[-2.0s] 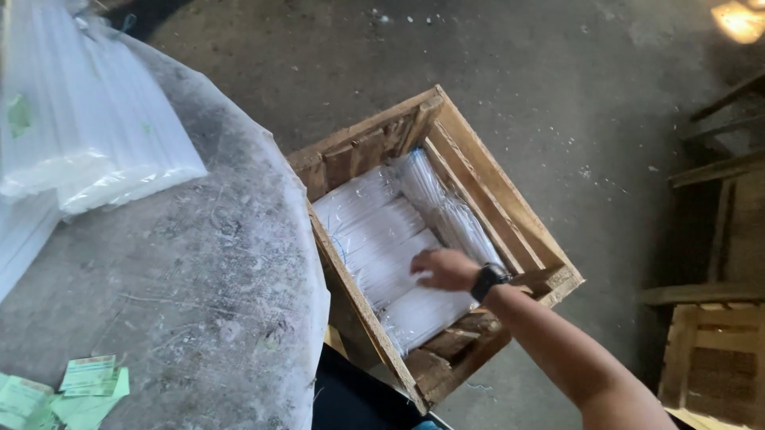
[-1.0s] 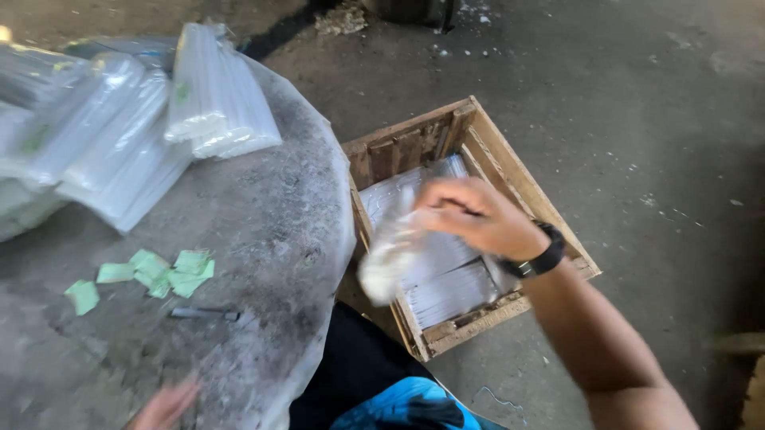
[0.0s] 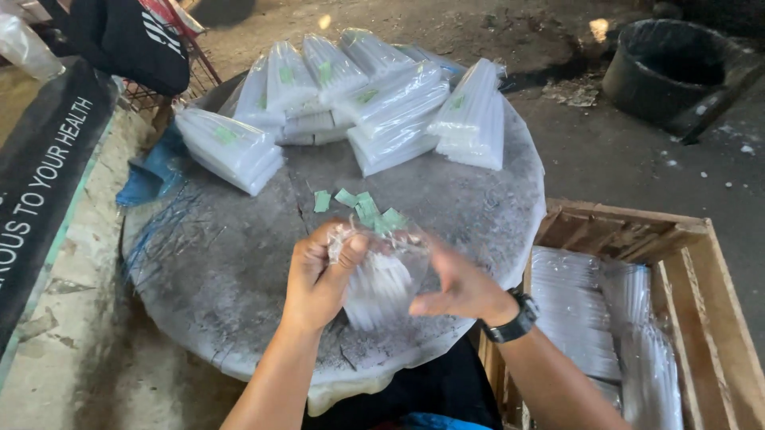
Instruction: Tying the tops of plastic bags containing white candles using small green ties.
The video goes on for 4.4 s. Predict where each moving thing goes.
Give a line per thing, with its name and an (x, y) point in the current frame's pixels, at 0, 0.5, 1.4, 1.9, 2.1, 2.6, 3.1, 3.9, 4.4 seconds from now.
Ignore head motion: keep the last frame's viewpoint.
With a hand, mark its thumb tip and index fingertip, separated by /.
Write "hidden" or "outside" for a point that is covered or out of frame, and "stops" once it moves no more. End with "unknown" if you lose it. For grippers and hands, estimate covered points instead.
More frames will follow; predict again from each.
clear plastic bag of white candles: (377, 281) (481, 234) (440, 252) (392, 270) (382, 279) (385, 281) (384, 281) (379, 291) (372, 295)
small green paper label: (345, 197) (345, 197) (343, 179) (333, 189) (357, 194) (380, 216) (378, 235) (372, 240) (369, 265)
left hand: (367, 235)/(372, 252) (301, 148)/(313, 159) (327, 172)/(321, 177) (298, 181)/(298, 186) (318, 185)/(313, 184) (361, 205)/(357, 207) (365, 231)/(356, 232) (356, 216)/(354, 207) (381, 196)/(370, 200)
right hand: (406, 300)/(399, 251) (467, 251)/(459, 256) (429, 262)/(466, 284) (387, 273)/(391, 268) (378, 278)/(375, 271) (380, 276)/(393, 283) (382, 277)/(384, 268) (393, 262)/(392, 264) (389, 238)/(371, 216)

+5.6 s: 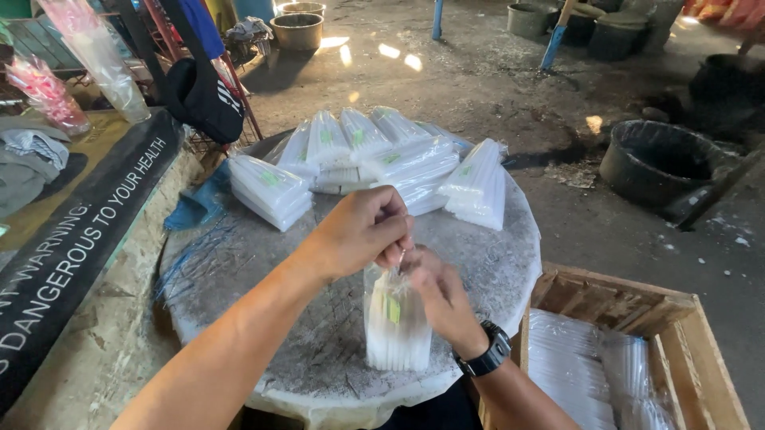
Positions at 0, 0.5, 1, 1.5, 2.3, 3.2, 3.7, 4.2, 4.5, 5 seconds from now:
left hand: (412, 221)/(408, 235) (372, 264)/(368, 263) (379, 292)/(373, 288) (391, 277)/(388, 278) (431, 291)/(393, 281) (437, 250)/(425, 243) (389, 212)/(389, 205) (381, 264)/(377, 222) (380, 270)/(370, 202) (410, 274)/(398, 243)
right hand: (402, 265)/(390, 269) (408, 252)/(396, 270) (409, 248)/(397, 263) (401, 249)/(393, 268) (406, 238)/(405, 222) (387, 284)/(381, 276) (368, 294)/(369, 293) (368, 299)/(365, 291) (369, 296)/(365, 293) (365, 308)/(362, 289)

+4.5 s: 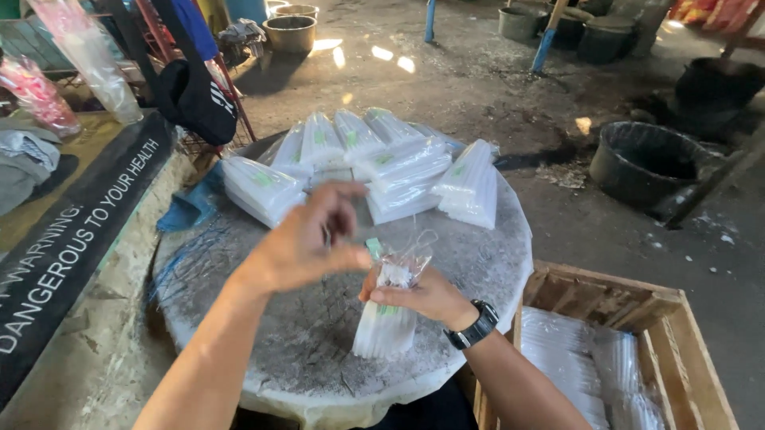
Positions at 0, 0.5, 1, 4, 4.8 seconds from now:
small green paper label: (387, 311) (389, 314) (376, 301) hidden (403, 318)
thin blue-green tie: hidden hidden hidden (213, 136) (388, 280)
left hand: (378, 271)/(367, 205) (407, 275)/(395, 245) (398, 257)/(394, 252) (208, 162)/(209, 169) (371, 278)/(366, 288)
right hand: (367, 298)/(363, 295) (363, 309)/(360, 291) (380, 294)/(388, 275) (406, 320)/(402, 334) (406, 288)/(399, 286)

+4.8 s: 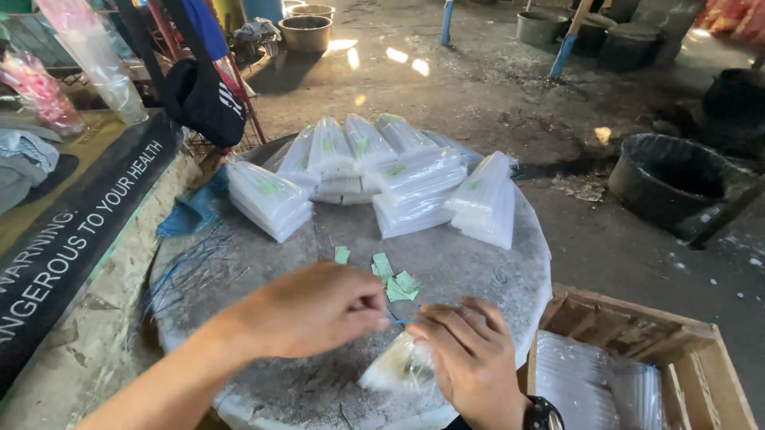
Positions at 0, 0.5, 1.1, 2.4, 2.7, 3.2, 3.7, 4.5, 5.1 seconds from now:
clear plastic bag of white candles: (400, 362) (395, 365) (395, 363) outside (381, 328) (376, 354) (384, 325) (404, 372) (408, 367)
small green paper label: (416, 368) (411, 368) (410, 358) outside (389, 337) (382, 342) hidden hidden hidden
thin blue-green tie: (400, 320) hidden hidden (331, 399) hidden hidden hidden hidden hidden
left hand: (381, 318)/(375, 327) (382, 299)/(391, 289) (407, 297)/(388, 309) (304, 394)/(326, 394) (347, 348)/(361, 362) (346, 314)/(354, 330) (407, 340)/(412, 332) (401, 344)/(398, 353) (397, 354)/(391, 361)
right hand: (421, 332)/(413, 327) (412, 328)/(405, 323) (418, 322)/(405, 318) (361, 419)/outside (392, 301)/(401, 307) (378, 287)/(385, 307) (383, 297)/(389, 312) (391, 301)/(414, 324) (381, 300)/(395, 309)

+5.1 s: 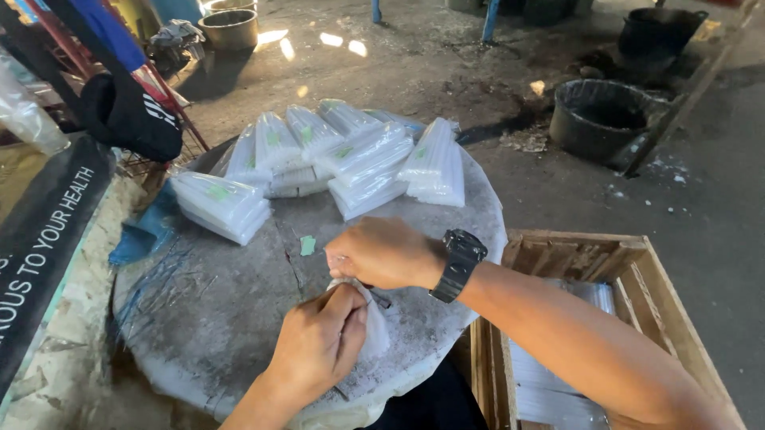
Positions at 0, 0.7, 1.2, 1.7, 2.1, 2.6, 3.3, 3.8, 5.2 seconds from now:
clear plastic bag of white candles: (371, 322) (355, 301) (357, 314) (336, 283) (344, 315) (335, 314) (337, 306) (337, 308) (345, 299)
small green paper label: hidden hidden hidden hidden hidden (329, 301) (331, 293) (329, 291) (337, 282)
thin blue-green tie: hidden (354, 287) (366, 280) (366, 271) (367, 263) (351, 255) (331, 246) (327, 250) hidden
left hand: (356, 311)/(352, 319) (351, 314)/(351, 323) (350, 291)/(354, 307) (355, 313)/(355, 326) (347, 281)/(345, 297) (289, 248)/(294, 239) (316, 258)/(319, 259) (324, 257)/(319, 261) (316, 244)/(315, 249)
right hand: (337, 269)/(352, 275) (353, 280)/(321, 271) (326, 258)/(322, 279) (359, 263)/(351, 254) (342, 281)/(337, 273) (329, 266)/(336, 272) (332, 249)/(333, 258) (328, 242)/(329, 245) (339, 239)/(336, 246)

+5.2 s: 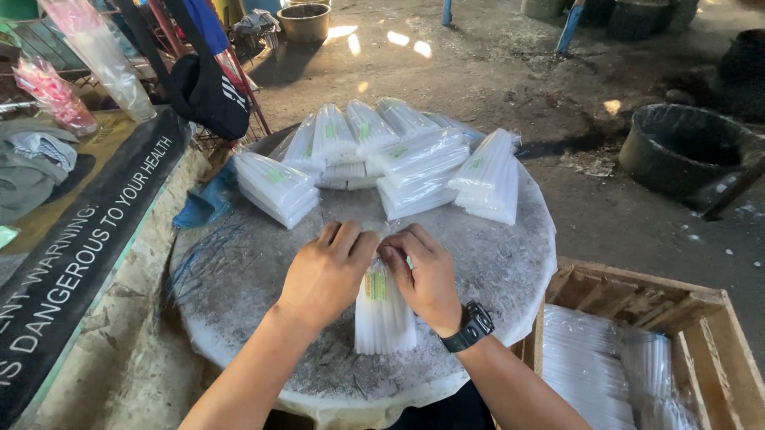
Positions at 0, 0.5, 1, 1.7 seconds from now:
small green paper label: (377, 285) (375, 285) (375, 287) (382, 303)
thin blue-green tie: hidden (383, 245) (385, 256) (386, 270)
left hand: (362, 244)/(360, 249) (369, 233)/(379, 246) (382, 259)/(376, 265) (373, 262)/(374, 273)
right hand: (386, 243)/(382, 249) (390, 254)/(391, 239) (414, 276)/(417, 284) (426, 299)/(439, 304)

